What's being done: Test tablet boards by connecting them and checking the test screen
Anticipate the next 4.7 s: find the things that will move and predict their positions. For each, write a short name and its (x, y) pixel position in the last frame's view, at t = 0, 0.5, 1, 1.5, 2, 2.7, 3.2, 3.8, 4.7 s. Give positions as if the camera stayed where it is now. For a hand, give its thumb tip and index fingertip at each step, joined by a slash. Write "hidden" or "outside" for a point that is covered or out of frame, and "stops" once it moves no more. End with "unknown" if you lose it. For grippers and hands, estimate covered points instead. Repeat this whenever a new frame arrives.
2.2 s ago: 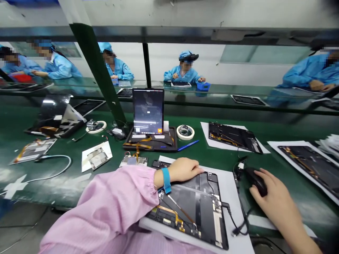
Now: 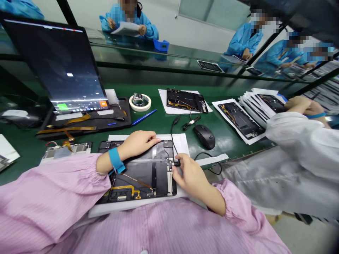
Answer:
black tablet housing on white sheet: (140, 171) (150, 174) (147, 173) (147, 174) (142, 174) (142, 174) (133, 172) (135, 172) (139, 170)
blue pry stick: (144, 117) (144, 117) (144, 117) (144, 117) (144, 117) (191, 132) (190, 146) (172, 132) (141, 114)
black right-angle plug cable: (172, 134) (173, 138) (173, 138) (170, 135) (152, 116) stops
orange flex ribbon cable: hidden hidden hidden hidden hidden (96, 161) (116, 161) (116, 161) (109, 162)
left hand: (161, 139)/(152, 145) (162, 139)/(154, 143) (163, 138)/(154, 142) (163, 138)/(154, 142) (156, 131)/(152, 129) (63, 103)/(58, 106) (121, 163)/(115, 160) (118, 160)/(113, 163) (116, 159)/(116, 161)
right hand: (175, 167)/(175, 158) (202, 135)/(207, 126) (199, 135)/(205, 125) (180, 161)/(177, 161) (163, 121)/(162, 123) (167, 132)/(170, 130) (173, 149)/(175, 150) (168, 131)/(166, 130) (147, 123)/(144, 115)

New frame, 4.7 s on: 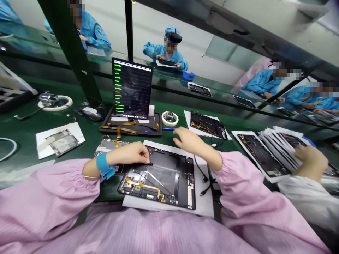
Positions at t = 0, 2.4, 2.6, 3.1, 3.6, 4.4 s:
black tablet housing on white sheet: (160, 178) (156, 99) stops
black tablet housing on white sheet: (208, 126) (212, 122) (232, 97) (174, 169) (162, 170) (163, 171)
left hand: (150, 162)/(147, 164) (148, 135)/(146, 135) (147, 133)/(145, 134) (131, 115)/(131, 118) (149, 156)/(150, 158) (149, 160)/(150, 163)
right hand: (175, 138)/(173, 131) (229, 121)/(231, 124) (248, 92)/(257, 82) (213, 155)/(210, 152) (178, 161)/(176, 160) (155, 161)/(156, 161)

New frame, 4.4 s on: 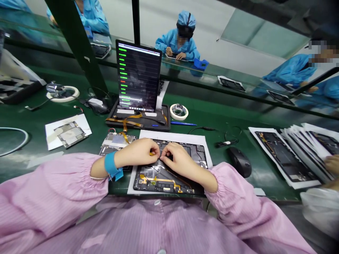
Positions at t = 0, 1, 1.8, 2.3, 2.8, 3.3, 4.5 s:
black tablet housing on white sheet: (171, 169) (172, 166) (177, 168) (179, 166) (172, 173) (172, 176) (178, 176)
black straight-plug USB cable: hidden hidden hidden hidden (221, 165) (210, 178) (211, 176)
orange flex ribbon cable: (155, 155) (144, 149) hidden hidden hidden hidden hidden
left hand: (156, 157)/(158, 160) (145, 116)/(149, 107) (188, 140)/(185, 132) (191, 138)/(180, 140) (189, 146)/(179, 147) (189, 150)/(179, 150) (191, 148)/(185, 148)
right hand: (163, 158)/(164, 158) (202, 154)/(204, 144) (206, 156)/(202, 150) (221, 163)/(210, 157) (220, 166)/(217, 169) (212, 179)/(208, 177) (213, 179)/(208, 176)

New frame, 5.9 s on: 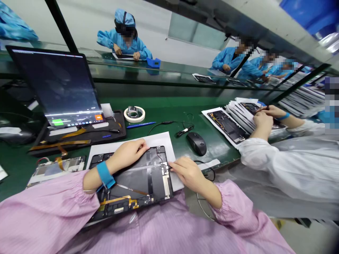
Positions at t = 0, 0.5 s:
black tablet housing on white sheet: (133, 182) (149, 171)
right hand: (172, 169)/(168, 165) (171, 178)/(171, 175)

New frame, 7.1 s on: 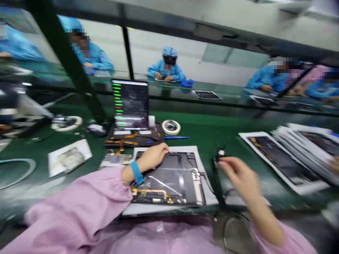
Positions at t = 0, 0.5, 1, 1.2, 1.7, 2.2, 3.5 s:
black tablet housing on white sheet: (169, 179) (169, 179) (170, 179) (170, 177) (164, 175) (162, 179) (170, 177)
black computer mouse: (229, 171) (230, 163) (231, 163) (232, 167) (232, 167) (232, 167) (233, 162)
short black USB adapter cable: (217, 180) (216, 178) (216, 178) (215, 181) (220, 156) (219, 152) (219, 152)
black right-angle plug cable: hidden hidden hidden hidden hidden (200, 143) (197, 156)
left hand: (165, 150)/(166, 152) (167, 151)/(167, 152) (168, 151)/(167, 151) (172, 157)/(167, 151) stops
right hand: (218, 166)/(219, 166) (229, 164)/(234, 156) (228, 165)/(234, 157) (204, 168)/(206, 172) (234, 157)/(224, 159) (198, 170)/(198, 170) (228, 163)/(235, 153)

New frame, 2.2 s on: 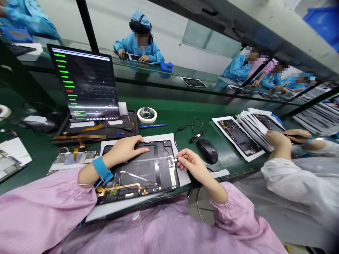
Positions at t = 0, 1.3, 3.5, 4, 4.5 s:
black right-angle plug cable: (179, 130) (177, 143) (177, 143) (177, 143) (177, 141)
right hand: (177, 157)/(178, 157) (205, 146)/(212, 137) (203, 156)/(206, 144) (198, 161)/(199, 149) (177, 168)/(178, 164)

